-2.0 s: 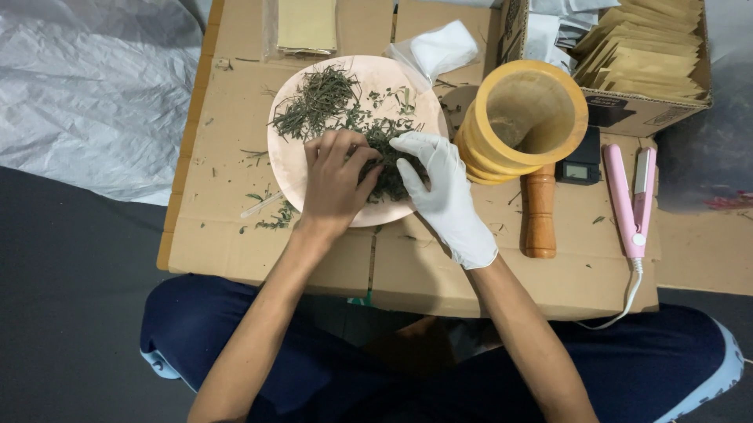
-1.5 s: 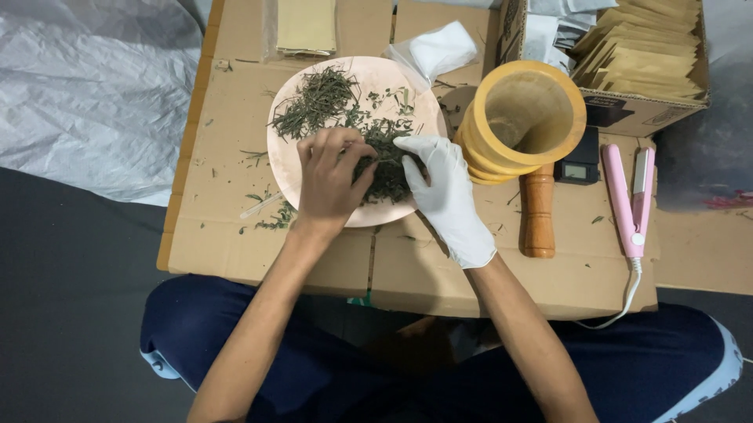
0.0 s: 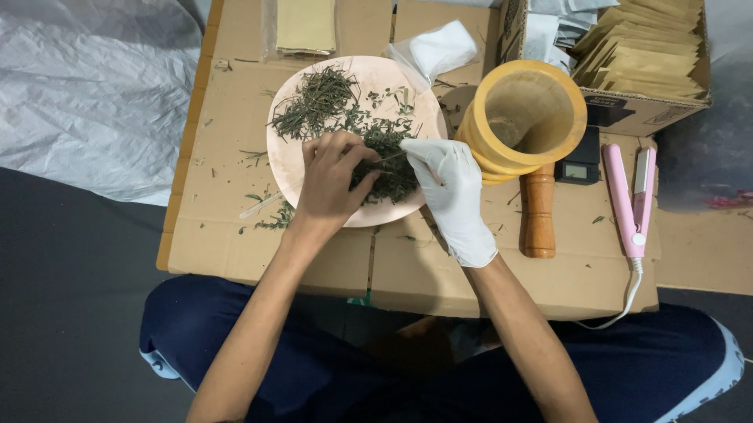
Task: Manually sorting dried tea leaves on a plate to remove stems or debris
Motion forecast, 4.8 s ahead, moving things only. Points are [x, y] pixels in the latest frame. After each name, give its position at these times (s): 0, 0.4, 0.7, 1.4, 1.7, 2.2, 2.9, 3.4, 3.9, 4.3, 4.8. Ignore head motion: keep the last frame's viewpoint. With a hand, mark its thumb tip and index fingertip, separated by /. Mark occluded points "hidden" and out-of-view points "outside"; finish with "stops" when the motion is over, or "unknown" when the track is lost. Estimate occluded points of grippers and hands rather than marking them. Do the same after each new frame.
thin dried tea stem: hidden hidden hidden [381, 154] [364, 146] [287, 113] hidden hidden hidden hidden hidden
left hand: [375, 176]/[373, 161] [379, 177]/[374, 157] [378, 167]/[373, 147] [382, 156]/[381, 157] [367, 152]/[367, 153] [280, 119]/[282, 119] [371, 190]/[363, 179] [375, 186]/[368, 181] [372, 169]/[363, 168] [380, 175]/[371, 172] [366, 172]/[374, 162]
right hand: [405, 155]/[403, 138] [411, 149]/[409, 134] [419, 149]/[413, 132] [408, 154]/[410, 126] [408, 155]/[409, 124] [398, 161]/[397, 131] [400, 161]/[397, 134] [401, 163]/[398, 136] [387, 176]/[386, 149] [395, 168]/[389, 161] [403, 162]/[393, 157]

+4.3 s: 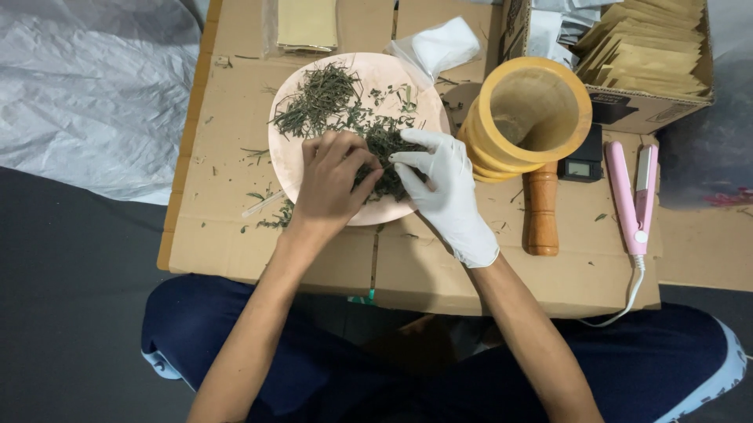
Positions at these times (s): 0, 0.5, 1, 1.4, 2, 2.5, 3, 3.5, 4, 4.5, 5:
thin dried tea stem: hidden hidden hidden [356, 151] [289, 119] hidden hidden hidden hidden hidden hidden
left hand: [381, 174]/[372, 171] [367, 171]/[376, 160] [389, 186]/[386, 172] [356, 158]/[356, 160] [283, 125]/[281, 123] [378, 179]/[370, 154] [381, 167]/[374, 162] [384, 162]/[377, 157] [384, 163]/[378, 158] [384, 164]/[377, 161] [387, 168]/[381, 164]
right hand: [396, 167]/[391, 159] [404, 160]/[395, 155] [401, 165]/[393, 159] [404, 160]/[393, 152] [401, 165]/[395, 147] [405, 161]/[404, 137] [397, 166]/[393, 138] [396, 168]/[388, 141] [398, 162]/[389, 139] [410, 151]/[404, 143] [405, 159]/[394, 150]

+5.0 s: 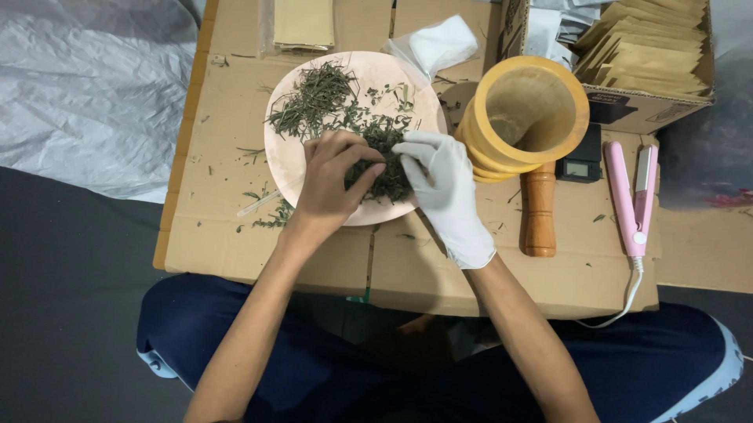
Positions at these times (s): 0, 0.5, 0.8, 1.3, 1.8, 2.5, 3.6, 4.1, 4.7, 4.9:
left hand: [385, 169]/[379, 164] [384, 175]/[380, 168] [382, 174]/[375, 167] [391, 169]/[388, 163] [321, 122]/[324, 123] [334, 138]/[335, 135] [375, 170]/[372, 166] [369, 169]/[368, 164] [370, 163]/[370, 155] [375, 161]/[373, 153]
right hand: [403, 159]/[391, 150] [388, 165]/[386, 148] [395, 160]/[394, 148] [393, 160]/[397, 146] [403, 153]/[399, 141] [409, 150]/[401, 138] [385, 174]/[375, 158] [394, 160]/[385, 152] [390, 164]/[386, 152] [385, 170]/[383, 160]

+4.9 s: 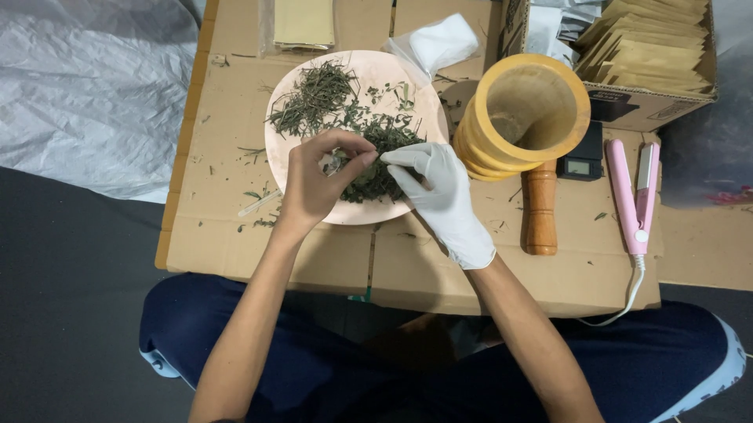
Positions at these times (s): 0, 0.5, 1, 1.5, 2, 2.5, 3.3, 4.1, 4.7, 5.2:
thin dried tea stem: hidden hidden hidden hidden hidden hidden [384, 158] [388, 166] [322, 114] hidden
left hand: [375, 159]/[373, 152] [376, 151]/[371, 143] [378, 150]/[379, 134] [366, 148]/[367, 141] [341, 139]/[344, 129] [373, 153]/[374, 153] [375, 159]/[376, 161] [391, 169]/[386, 162] [322, 110]/[313, 104] [290, 106]/[282, 95]
right hand: [386, 168]/[383, 159] [379, 182]/[377, 170] [387, 176]/[384, 167] [387, 174]/[387, 168] [389, 173]/[387, 166] [389, 176]/[385, 168] [394, 166]/[393, 155] [388, 179]/[389, 165] [404, 158]/[394, 158] [411, 153]/[399, 141]

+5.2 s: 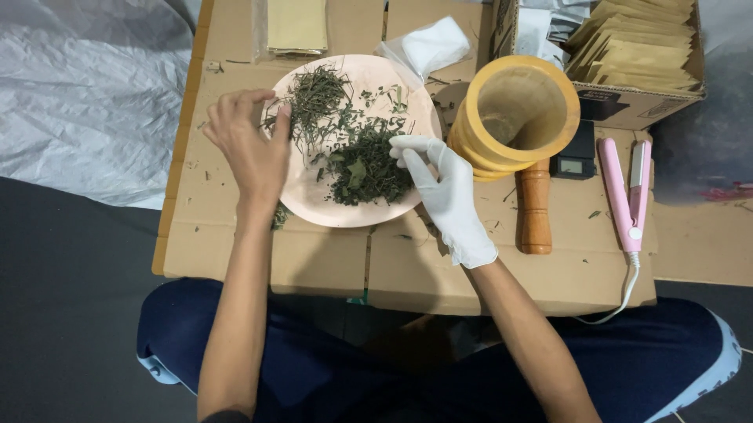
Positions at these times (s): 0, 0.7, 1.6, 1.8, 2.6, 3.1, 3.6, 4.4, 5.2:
thin dried tea stem: hidden hidden hidden hidden hidden [385, 167] [386, 161] [297, 117] hidden
left hand: [286, 107]/[277, 96] [374, 178]/[372, 172] [392, 168]/[383, 158] [379, 154]/[373, 151] [376, 176]/[380, 171] [380, 175]/[381, 174] [384, 177]/[381, 162] [294, 117]/[292, 117] [365, 166]/[359, 153]
right hand: [406, 152]/[394, 141] [408, 149]/[399, 133] [386, 173]/[384, 161] [393, 166]/[391, 155] [394, 164]/[388, 155] [389, 166]/[388, 159] [397, 163]/[395, 158] [403, 157]/[391, 152] [420, 149]/[409, 132]

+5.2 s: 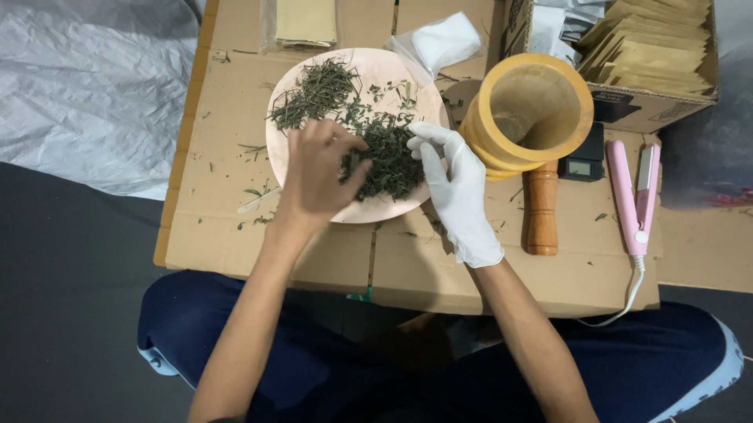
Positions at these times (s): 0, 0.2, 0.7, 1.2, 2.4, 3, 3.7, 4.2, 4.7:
thin dried tea stem: hidden hidden hidden hidden hidden hidden hidden [385, 159] [289, 105]
left hand: [368, 164]/[363, 151] [377, 187]/[370, 161] [374, 164]/[368, 158] [380, 162]/[374, 160] [375, 168]/[370, 166] [387, 166]/[380, 163] [342, 133]/[341, 136] [379, 159]/[380, 161] [283, 110]/[284, 108]
right hand: [424, 148]/[415, 131] [423, 149]/[412, 130] [408, 154]/[403, 134] [394, 163]/[395, 148] [403, 155]/[397, 145] [397, 161]/[392, 151] [402, 161]/[396, 155] [394, 162]/[393, 150] [397, 160]/[392, 142]

